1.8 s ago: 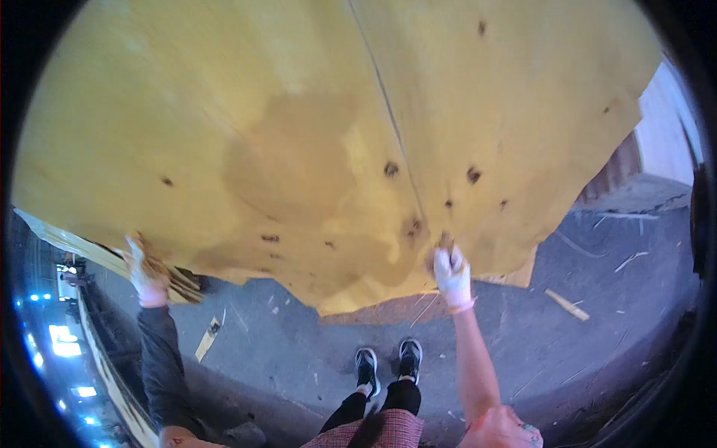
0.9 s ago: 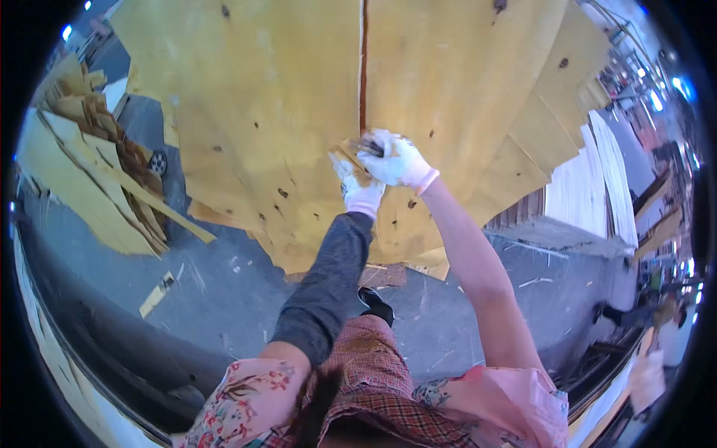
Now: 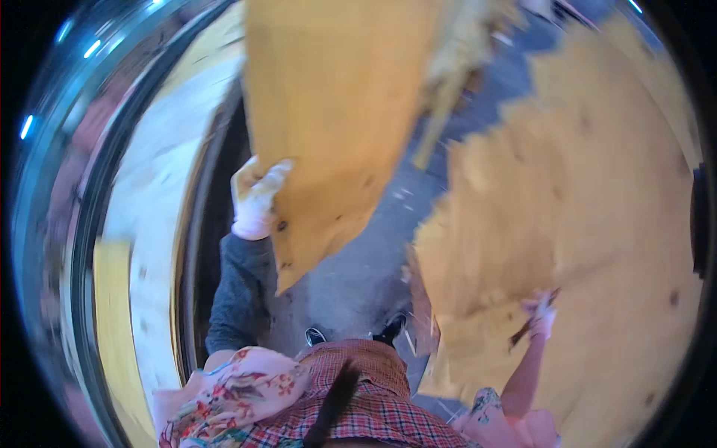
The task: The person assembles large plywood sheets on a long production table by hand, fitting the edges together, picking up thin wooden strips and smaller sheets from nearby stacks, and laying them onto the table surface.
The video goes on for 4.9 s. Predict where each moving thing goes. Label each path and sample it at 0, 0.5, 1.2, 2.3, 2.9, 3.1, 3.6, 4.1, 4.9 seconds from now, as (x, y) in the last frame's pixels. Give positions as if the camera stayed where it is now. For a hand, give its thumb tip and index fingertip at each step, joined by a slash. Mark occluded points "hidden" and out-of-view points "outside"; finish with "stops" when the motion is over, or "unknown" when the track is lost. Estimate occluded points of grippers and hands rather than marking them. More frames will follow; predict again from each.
large yellow veneer sheet with knots: (330, 118) (86, 297) (169, 376) (165, 326) (158, 305) (157, 306) (162, 311) stops
tape-wrapped utility knife: (533, 318) (123, 267) (211, 301) (193, 303) (206, 247) (206, 248) (211, 239) (206, 289) (197, 254)
left hand: (281, 168)/(284, 157) (92, 382)/(85, 373) (189, 403)/(192, 402) (179, 378)/(168, 378) (181, 294)/(176, 278) stops
right hand: (543, 288)/(532, 291) (107, 262)/(111, 246) (184, 279)/(191, 290) (185, 298)/(195, 303) (195, 231)/(208, 235) (194, 226)/(209, 229) (204, 239)/(210, 238) (199, 277)/(205, 278) (192, 255)/(195, 250)

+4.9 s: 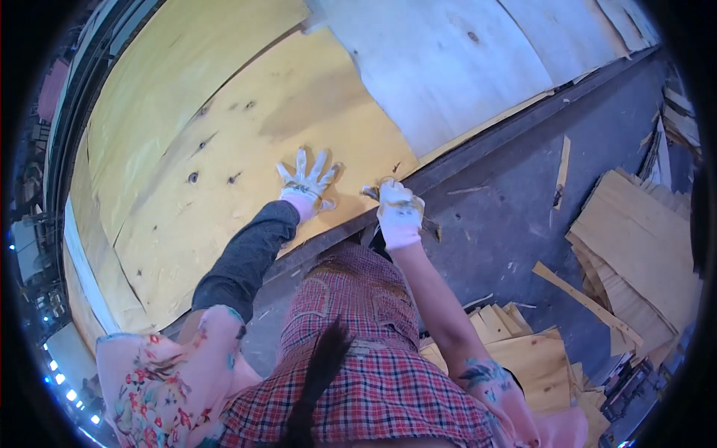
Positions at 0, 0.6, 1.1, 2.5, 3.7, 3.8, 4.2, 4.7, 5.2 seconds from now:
tape-wrapped utility knife: (398, 207) (399, 163) (365, 24) (552, 239) (601, 197) (615, 174) (645, 152) (651, 165) (643, 173)
white veneer sheet with a split: hidden hidden hidden (663, 182) (663, 182) (663, 182) (663, 182) (663, 182) (658, 202)
small yellow veneer scrap: hidden (368, 151) (315, 27) hidden hidden hidden hidden hidden hidden
left hand: (333, 204)/(339, 166) (364, 154)/(355, 165) (315, 29)/(314, 36) (392, 110)/(390, 89) (631, 96)/(628, 91) (617, 79)/(613, 74) (639, 89)/(635, 85) (655, 118)/(654, 117) (656, 125)/(654, 123)
right hand: (390, 199)/(397, 194) (381, 132)/(384, 134) (353, 13)/(365, 23) (575, 222)/(563, 216) (609, 194)/(604, 194) (623, 178)/(619, 175) (652, 168)/(649, 158) (654, 181)/(652, 174) (646, 185)/(642, 183)

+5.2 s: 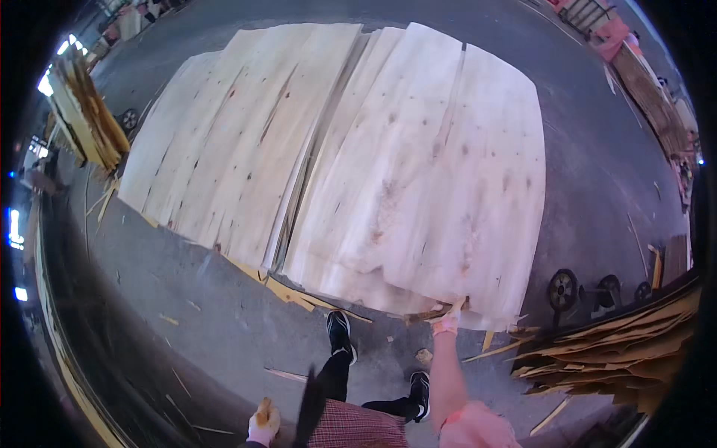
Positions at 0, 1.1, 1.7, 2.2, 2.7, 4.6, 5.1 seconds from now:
tape-wrapped utility knife: (431, 315) (458, 403) outside outside outside outside (453, 432)
white veneer sheet with a split: (431, 179) (383, 304) hidden hidden hidden hidden hidden
left hand: (274, 410)/(270, 402) outside unknown
right hand: (462, 295)/(450, 290) (466, 379)/(459, 381) outside outside outside outside (478, 402)/(454, 410)

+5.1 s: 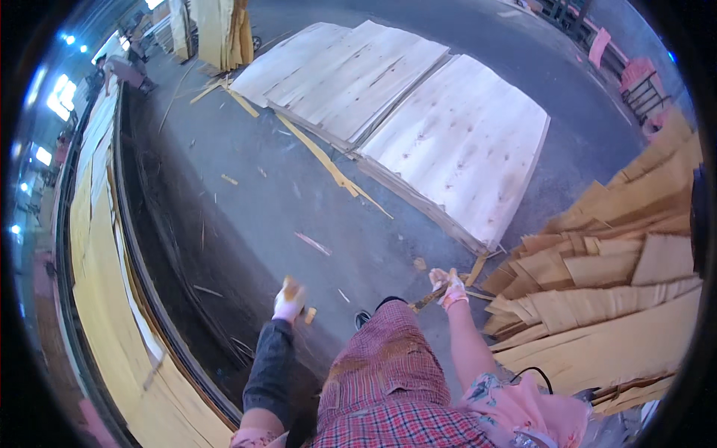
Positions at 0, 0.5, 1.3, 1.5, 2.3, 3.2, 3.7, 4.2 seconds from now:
tape-wrapped utility knife: (431, 297) (414, 245) hidden hidden (197, 255) (212, 283) (186, 411) outside
white veneer sheet: (465, 146) (465, 146) (425, 120) (384, 86) (112, 342) (190, 378) (201, 422) (197, 428)
left hand: (303, 288)/(295, 282) (370, 165)/(360, 163) (341, 82)/(348, 87) (262, 125)/(271, 133) (195, 403)/(205, 401) (278, 428)/(283, 423) (298, 439)/(299, 431) (304, 431)/(304, 427)
right hand: (455, 269)/(438, 269) (440, 229)/(427, 230) (446, 214)/(440, 222) (420, 165)/(420, 172) (171, 243)/(177, 248) (183, 287)/(189, 286) (192, 426)/(193, 419) outside

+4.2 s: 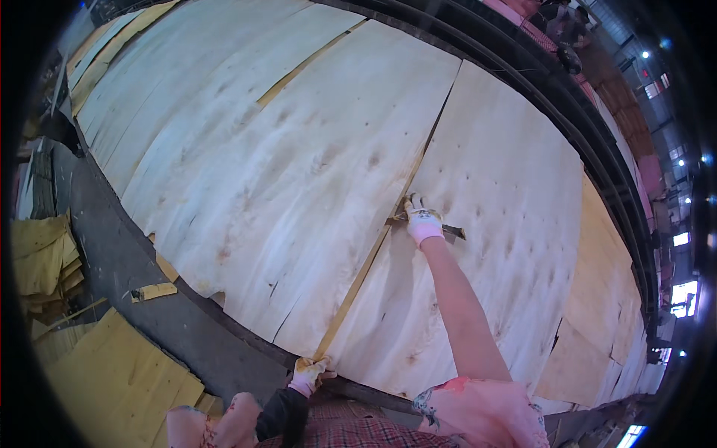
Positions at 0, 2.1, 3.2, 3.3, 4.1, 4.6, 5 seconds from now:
tape-wrapped utility knife: (426, 225) (457, 373) outside outside outside outside outside
white veneer sheet: (476, 230) (485, 253) hidden hidden hidden (487, 207) (487, 207)
left hand: (326, 359)/(328, 362) (446, 330)/(452, 319) (425, 426)/(431, 417) (431, 434)/(437, 425) outside outside outside
right hand: (415, 218)/(409, 197) (452, 375)/(450, 372) outside outside outside outside outside

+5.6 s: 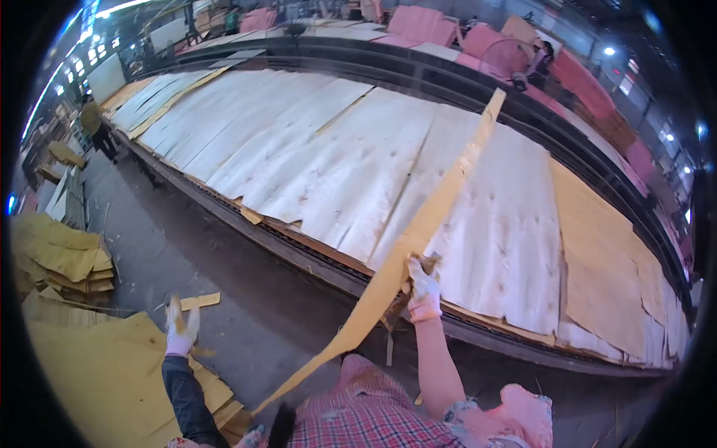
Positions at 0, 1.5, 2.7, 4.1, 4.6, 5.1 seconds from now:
tape-wrapped utility knife: (408, 293) (306, 175) (349, 140) (258, 180) (238, 227) (214, 201)
long thin yellow veneer strip: (409, 246) (329, 161) (235, 151) (239, 211) (226, 250) (207, 210)
left hand: (199, 314)/(179, 297) (265, 178)/(274, 176) (262, 151)/(267, 146) (221, 184)/(235, 185) (201, 233)/(210, 229) (193, 180)/(202, 187)
right hand: (411, 259)/(412, 258) (321, 148)/(313, 159) (343, 137)/(350, 145) (250, 177)/(256, 176) (238, 218)/(235, 225) (219, 186)/(222, 193)

